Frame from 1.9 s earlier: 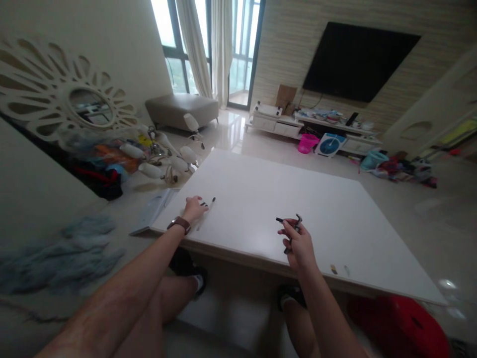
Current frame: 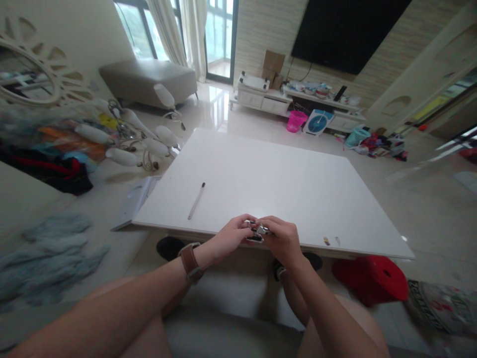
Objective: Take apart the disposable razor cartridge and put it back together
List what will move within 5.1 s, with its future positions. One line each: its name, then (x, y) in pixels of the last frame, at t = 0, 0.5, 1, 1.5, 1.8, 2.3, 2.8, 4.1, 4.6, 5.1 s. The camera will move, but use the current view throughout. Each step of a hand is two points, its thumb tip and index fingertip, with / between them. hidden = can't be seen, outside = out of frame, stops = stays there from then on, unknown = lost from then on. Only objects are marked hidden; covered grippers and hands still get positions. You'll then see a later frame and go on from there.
grey and black razor handle: (265, 232) (271, 220) (274, 210) (269, 221) (269, 219) (278, 222) (278, 222) (265, 226) stops
black razor cartridge with green strip: (253, 225) (254, 223) (255, 226) (251, 222) (249, 219) (248, 215) (245, 219) (253, 220) stops
clear holder with spare black cartridges: (255, 237) (254, 234) (252, 235) (249, 229) (249, 227) (250, 223) (244, 225) (250, 228) (252, 232) (250, 234)
left hand: (261, 233)/(261, 226) (259, 228)/(262, 223) (256, 222)/(257, 225) (253, 218)/(255, 220) (251, 216)/(252, 219) (250, 216)/(250, 215) (250, 212)/(247, 218) (253, 216)/(261, 218) (256, 217)/(263, 214) (255, 219)/(261, 220)
right hand: (260, 228)/(252, 228) (263, 220)/(260, 219) (274, 209)/(269, 204) (268, 210)/(261, 207) (271, 208)/(262, 211) (279, 205)/(270, 210) (282, 203)/(271, 217) (255, 224)/(256, 229) (257, 225)/(254, 223) (253, 224)/(254, 228)

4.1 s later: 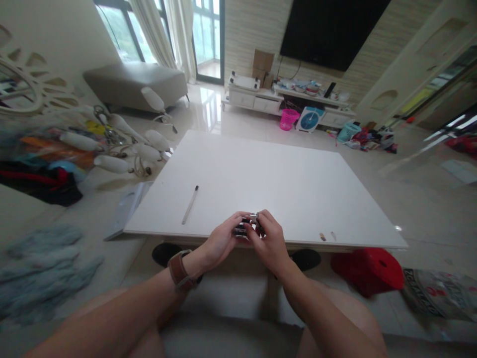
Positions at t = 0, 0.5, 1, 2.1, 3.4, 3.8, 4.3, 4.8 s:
grey and black razor handle: (258, 226) (258, 227) (255, 225) (266, 214) (254, 214) (256, 219) (251, 222) (239, 217)
black razor cartridge with green strip: (246, 221) (247, 224) (246, 224) (255, 210) (243, 210) (247, 210) (249, 211) (255, 206)
clear holder with spare black cartridges: (240, 231) (242, 234) (241, 236) hidden (169, 210) stops
left hand: (246, 216)/(253, 218) (248, 218)/(256, 214) (248, 220)/(254, 220) (174, 202)/(167, 201) (262, 237)/(258, 229) (263, 235)/(256, 235) (260, 232)/(257, 231) (247, 223)/(245, 221)
right hand: (248, 225)/(249, 230) (250, 226)/(247, 224) (247, 225)/(247, 229) (256, 211)/(257, 216) (243, 212)/(246, 214) (246, 212)/(250, 213) (252, 207)/(251, 210) (253, 208)/(256, 206)

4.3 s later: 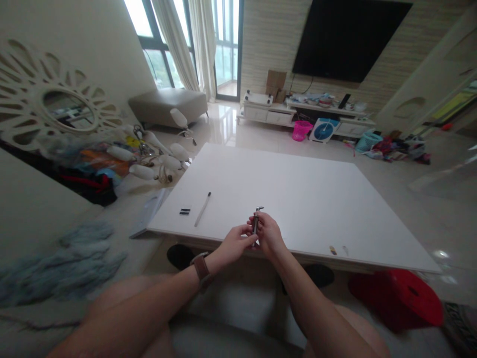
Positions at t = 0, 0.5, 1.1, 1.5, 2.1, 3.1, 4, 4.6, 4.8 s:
grey and black razor handle: (256, 227) (245, 221) (244, 221) (241, 221) (245, 225) (238, 224) (240, 224) (233, 218) (238, 220)
left hand: (263, 235)/(260, 236) (251, 227)/(250, 225) (252, 225)/(249, 221) (244, 212)/(248, 223) (249, 217)/(250, 235) (249, 217)/(249, 230) (257, 229)/(251, 234) (252, 223)/(246, 222) (245, 216)/(245, 222)
right hand: (257, 212)/(256, 216) (258, 214)/(261, 212) (260, 214)/(261, 213) (259, 214)/(260, 212) (263, 215)/(263, 213) (256, 222)/(255, 222) (252, 223)/(250, 221) (260, 220)/(259, 218) (266, 215)/(263, 212)

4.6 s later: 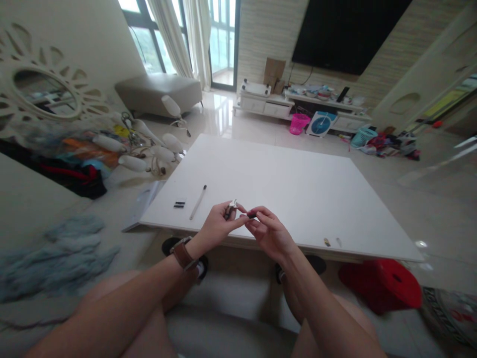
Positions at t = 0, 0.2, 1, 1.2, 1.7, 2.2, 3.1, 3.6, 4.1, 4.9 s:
grey and black razor handle: (230, 211) (234, 214) (248, 233) (248, 235) (246, 238) (246, 234) (249, 240) (248, 238) (247, 239) (250, 242)
black razor cartridge with green strip: (251, 215) (257, 209) (257, 216) (256, 219) (253, 218) (254, 218) (256, 226) (254, 224) (256, 223) (259, 228)
left hand: (249, 216)/(243, 215) (241, 209)/(242, 216) (255, 226)/(257, 243) (256, 228)/(259, 244) (255, 227)/(259, 243) (255, 228)/(251, 245) (262, 241)/(252, 258) (259, 238)/(254, 252) (255, 236)/(253, 253) (253, 243)/(252, 260)
right hand: (257, 213)/(256, 212) (263, 208)/(261, 205) (266, 216)/(264, 211) (264, 218)/(262, 214) (260, 222)/(255, 215) (261, 223)/(258, 217) (262, 231)/(264, 230) (261, 229)/(263, 228) (265, 227)/(266, 220) (265, 235)/(259, 220)

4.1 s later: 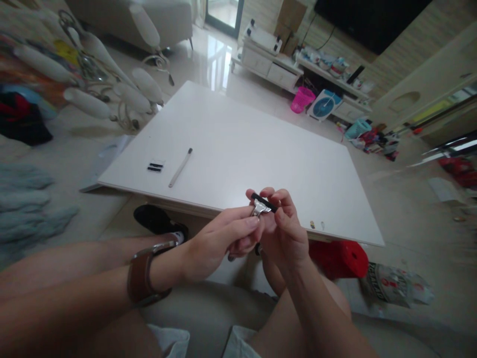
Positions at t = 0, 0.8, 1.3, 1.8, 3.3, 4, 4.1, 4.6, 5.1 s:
grey and black razor handle: (250, 222) (254, 226) (255, 227) (257, 230) (254, 237) (256, 235) (256, 235) (257, 231) (257, 231)
black razor cartridge with green strip: (265, 203) (269, 209) (268, 211) (268, 215) (266, 223) (268, 219) stops
left hand: (263, 219)/(255, 240) (261, 230)/(256, 250) (261, 231)/(255, 252) (261, 234)/(255, 258) (256, 244)/(251, 265) (259, 243)/(259, 262) (260, 243)/(258, 263) (260, 235)/(259, 261) (261, 236)/(258, 260)
right hand: (278, 210)/(277, 200) (280, 221)/(268, 199) (281, 225)/(266, 201) (284, 228)/(267, 205) (279, 243)/(267, 218) (283, 238)/(270, 214) (283, 238)/(270, 214) (283, 234)/(271, 212) (284, 233)/(269, 208)

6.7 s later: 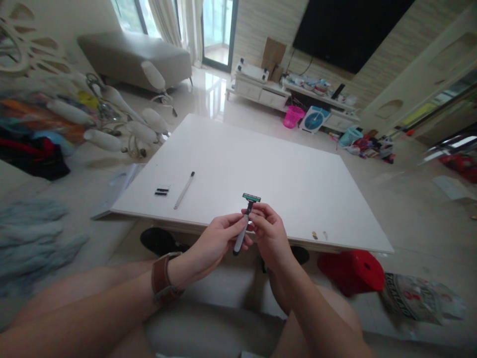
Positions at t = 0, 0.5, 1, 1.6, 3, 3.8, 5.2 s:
grey and black razor handle: (243, 230) (245, 231) (245, 232) (245, 233) (245, 233) (266, 229) (261, 221)
black razor cartridge with green strip: (252, 198) (250, 198) (248, 199) (247, 198) (247, 199) (265, 194) (263, 188)
left hand: (253, 218)/(257, 223) (253, 222)/(260, 224) (251, 228)/(261, 226) (250, 232)/(262, 226) (250, 227)/(260, 227) (257, 233)/(261, 235) (261, 237)/(268, 241)
right hand: (248, 213)/(250, 207) (249, 214)/(251, 207) (249, 216)/(252, 209) (248, 215)/(252, 210) (248, 216)/(251, 212) (267, 205)/(267, 201) (264, 207)/(259, 202)

